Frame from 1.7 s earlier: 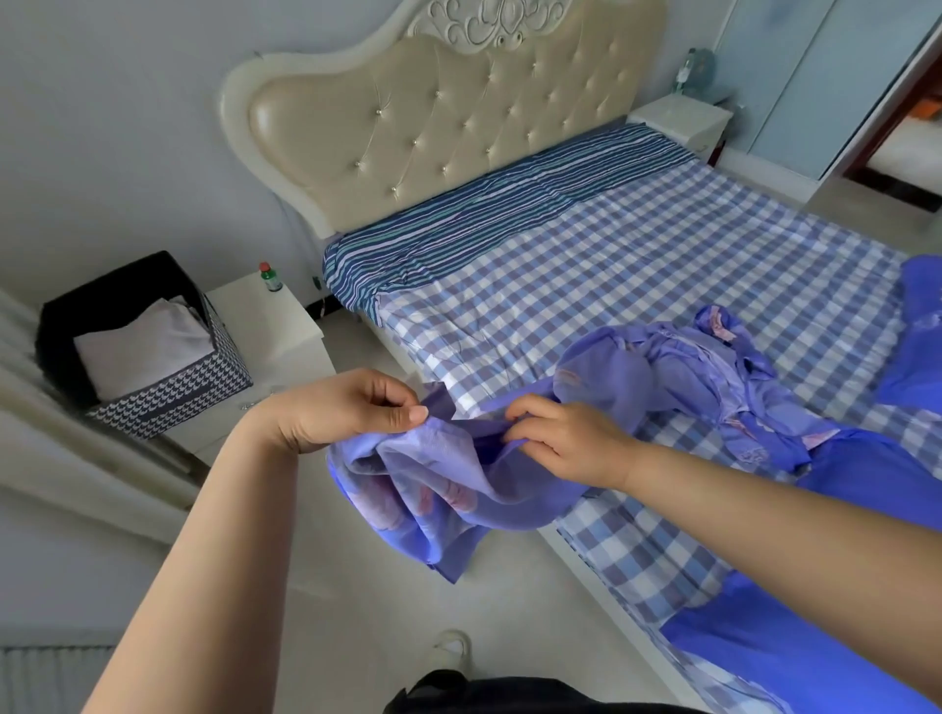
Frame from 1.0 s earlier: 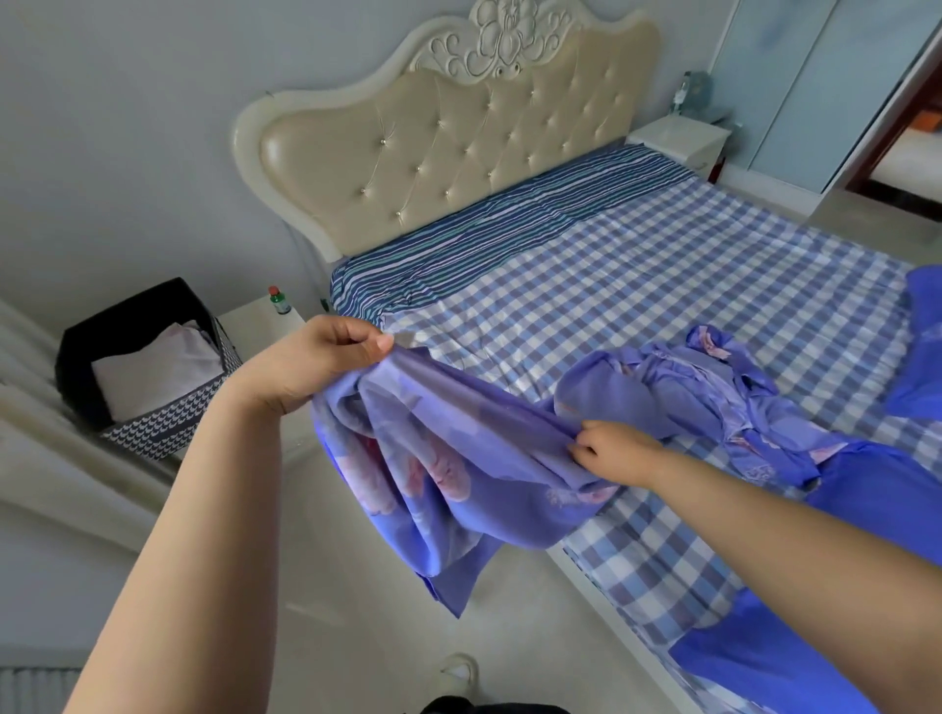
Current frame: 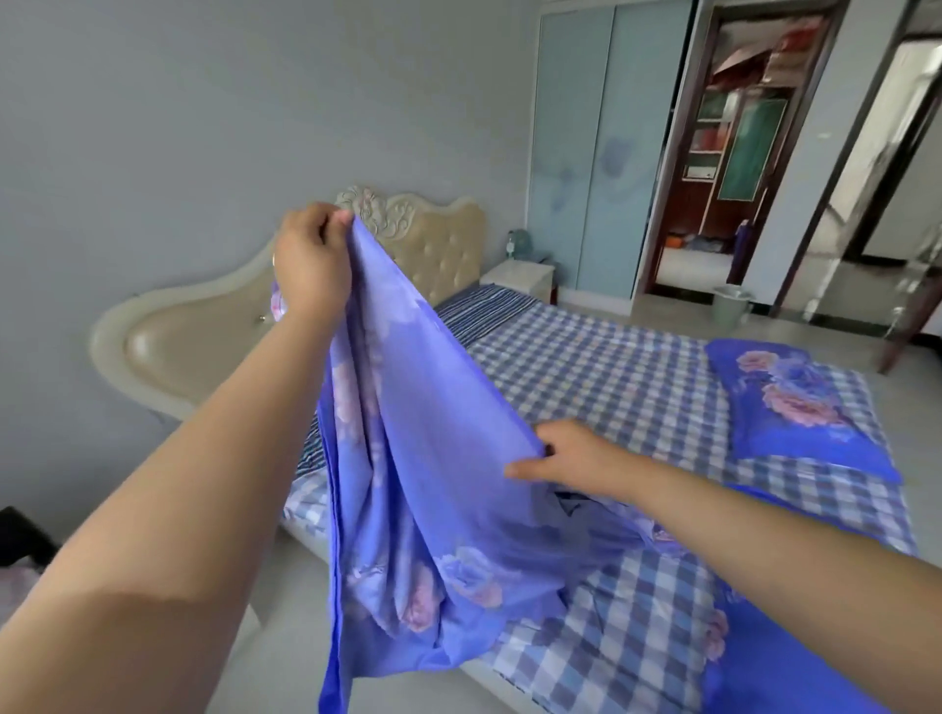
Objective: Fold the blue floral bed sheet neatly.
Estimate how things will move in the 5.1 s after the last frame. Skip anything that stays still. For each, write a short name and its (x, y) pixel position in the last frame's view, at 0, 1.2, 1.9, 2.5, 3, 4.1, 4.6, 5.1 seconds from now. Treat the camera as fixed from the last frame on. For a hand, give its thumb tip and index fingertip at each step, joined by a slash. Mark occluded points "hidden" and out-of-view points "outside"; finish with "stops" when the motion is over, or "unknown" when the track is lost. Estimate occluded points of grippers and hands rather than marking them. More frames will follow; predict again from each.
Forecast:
blue floral bed sheet: (442, 486) (446, 520) (438, 513) (471, 541) (496, 562) (466, 542) (483, 640) (501, 559)
left hand: (337, 214)/(347, 229) (258, 360)/(262, 366) (264, 362)/(273, 367) (438, 381)/(438, 372) (494, 446)/(458, 460) (344, 354)/(341, 377) (414, 416)/(402, 437) (424, 414)/(413, 439)
right hand: (502, 473)/(540, 471) (559, 414)/(575, 428) (579, 383)/(584, 388) (487, 409)/(493, 418) (488, 416)/(492, 462) (643, 518)/(637, 502) (430, 546)/(427, 510) (422, 509)/(405, 514)

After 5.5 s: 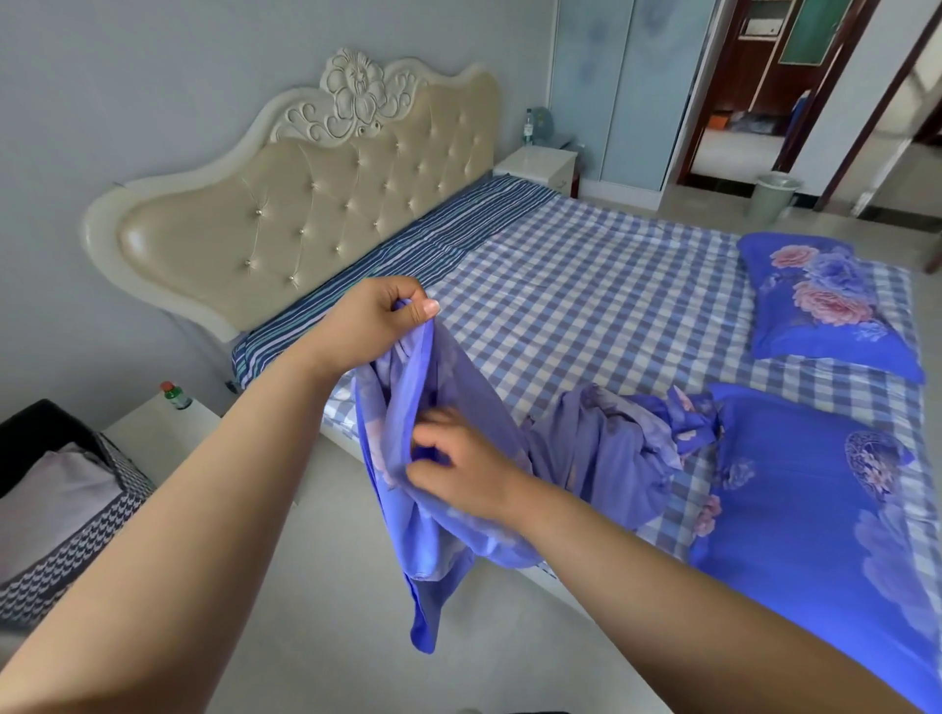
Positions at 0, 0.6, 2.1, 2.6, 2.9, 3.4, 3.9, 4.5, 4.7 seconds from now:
blue floral bed sheet: (493, 427) (440, 477) (496, 443) (495, 442) (490, 439) (482, 436) (449, 450) (478, 391) (466, 396)
left hand: (435, 303)/(422, 322) (463, 300)/(441, 318) (437, 236)/(427, 263) (445, 241)/(434, 267) (439, 234)/(428, 265) (392, 221)/(385, 250) (263, 177)/(274, 207) (221, 197)/(245, 227) (204, 152)/(224, 190)
right hand: (414, 456)/(419, 464) (444, 414)/(466, 378) (532, 452)/(548, 443) (537, 441)/(537, 428) (529, 447)/(514, 440) (539, 429)/(541, 463) (583, 443)/(591, 461) (671, 252)/(709, 272) (646, 329)/(697, 324)

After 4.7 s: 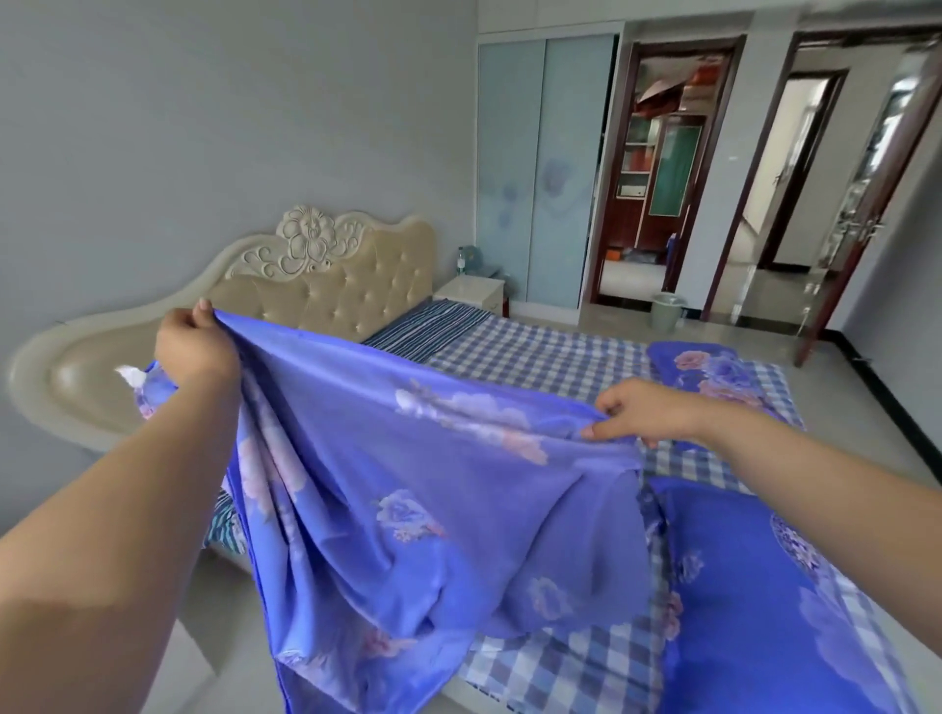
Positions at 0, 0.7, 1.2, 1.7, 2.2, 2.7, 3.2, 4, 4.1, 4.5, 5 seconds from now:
blue floral bed sheet: (434, 508) (437, 529) (400, 590) (418, 553) (421, 560) (438, 526) (456, 379) (453, 406) (454, 418) (457, 417) (456, 454)
left hand: (194, 305)/(210, 336) (223, 345)/(230, 369) (223, 353)/(228, 378) (217, 362)/(220, 381) (244, 363)/(241, 382) (224, 328)/(240, 348) (222, 204)/(236, 229) (225, 172)/(236, 198) (242, 170)/(252, 201) (261, 208)/(266, 231) (267, 248)/(267, 270)
right hand: (580, 434)/(618, 426) (598, 417)/(621, 406) (557, 577)/(585, 583) (547, 477)/(554, 487) (548, 519)/(553, 511) (567, 428)/(570, 430) (642, 159)/(640, 167) (552, 304)/(549, 300) (529, 289)/(516, 283) (622, 255)/(622, 264) (607, 288)/(613, 296)

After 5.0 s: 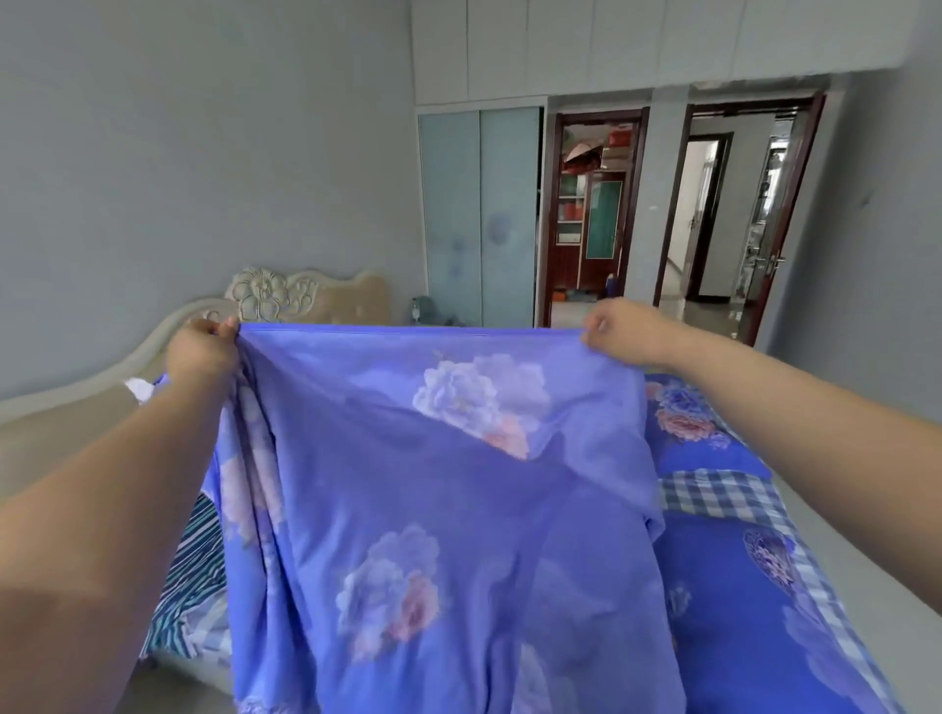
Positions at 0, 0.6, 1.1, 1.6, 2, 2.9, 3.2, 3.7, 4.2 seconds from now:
blue floral bed sheet: (449, 515) (451, 558) (458, 542) (478, 607) (468, 590) (505, 600) (482, 591) (464, 618) (479, 538)
left hand: (235, 317)/(234, 339) (230, 359)/(240, 382) (227, 364)/(242, 379) (302, 435)/(307, 448) (311, 381)/(306, 382) (458, 384)/(450, 410) (373, 330)/(372, 359) (330, 346)/(330, 365) (266, 377)/(269, 395)
right hand: (581, 336)/(587, 343) (565, 407)/(566, 410) (573, 336)/(581, 348) (600, 427)/(606, 437) (558, 368)/(570, 379) (519, 471)/(516, 485) (501, 522)/(489, 494) (504, 663)/(558, 619) (514, 387)/(563, 396)

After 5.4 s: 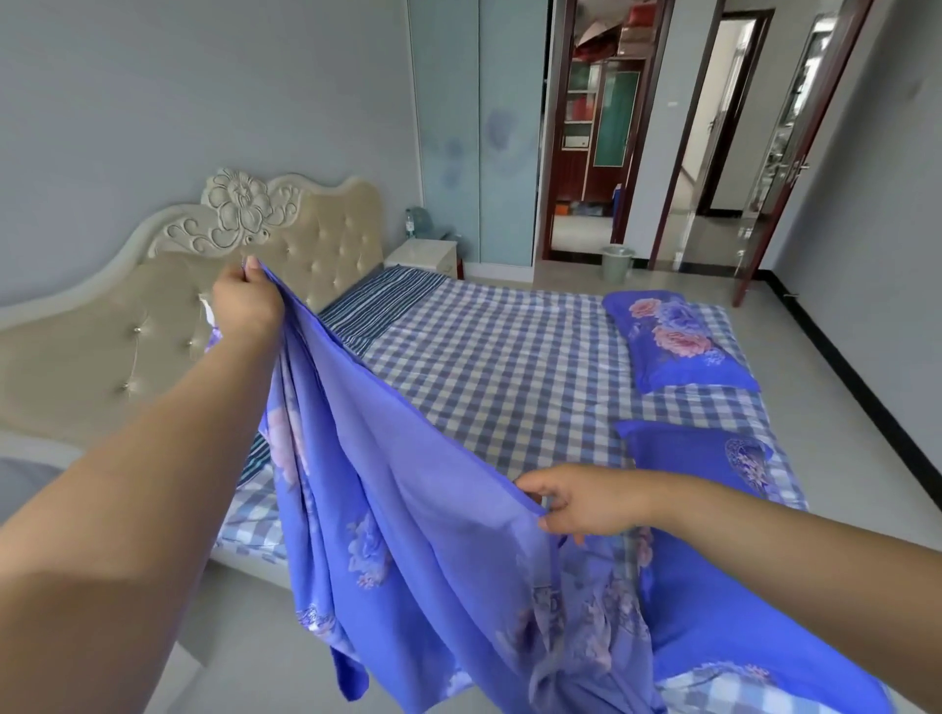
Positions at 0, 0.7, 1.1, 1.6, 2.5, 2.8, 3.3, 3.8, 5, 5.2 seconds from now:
blue floral bed sheet: (434, 530) (470, 579) outside outside outside outside outside outside outside outside
left hand: (249, 264)/(263, 296) (312, 304)/(322, 329) (327, 404)/(333, 425) (568, 633)/(522, 630) (349, 402)/(353, 420) (368, 467)/(352, 491) (296, 443)/(281, 486) (393, 511)/(412, 507) outside outside
right hand: (539, 519)/(516, 519) (593, 585)/(588, 583) outside unknown

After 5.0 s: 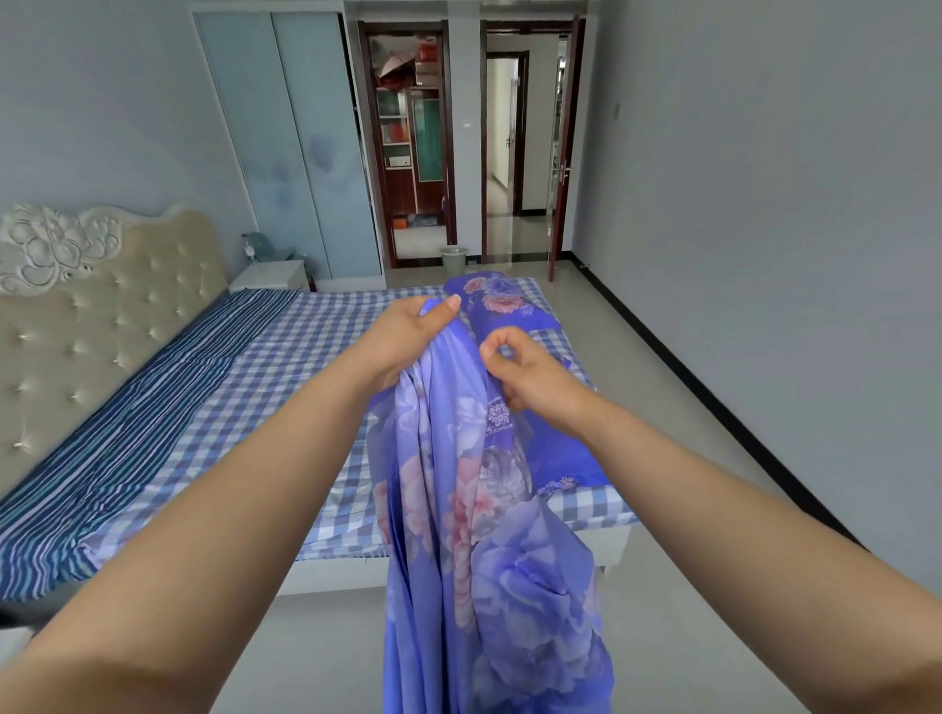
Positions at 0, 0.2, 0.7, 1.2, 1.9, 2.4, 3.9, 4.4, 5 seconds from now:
blue floral bed sheet: (471, 523) (465, 519) (455, 528) (442, 518) (423, 499) (425, 505) (421, 512) (424, 526) (423, 521)
left hand: (459, 299)/(453, 329) (424, 283)/(419, 307) (454, 301)/(424, 331) (363, 287)/(345, 319) (274, 277)/(281, 318) (242, 295)/(254, 331) (187, 344)/(196, 358) (214, 364)/(233, 382) (427, 316)/(413, 338)
right hand: (479, 350)/(488, 359) (508, 401)/(508, 388) (475, 384)/(502, 400) (539, 470)/(557, 471) (587, 446)/(605, 453) (622, 398)/(622, 393) (645, 309)/(651, 313) (607, 325)/(608, 333) (451, 411)/(439, 403)

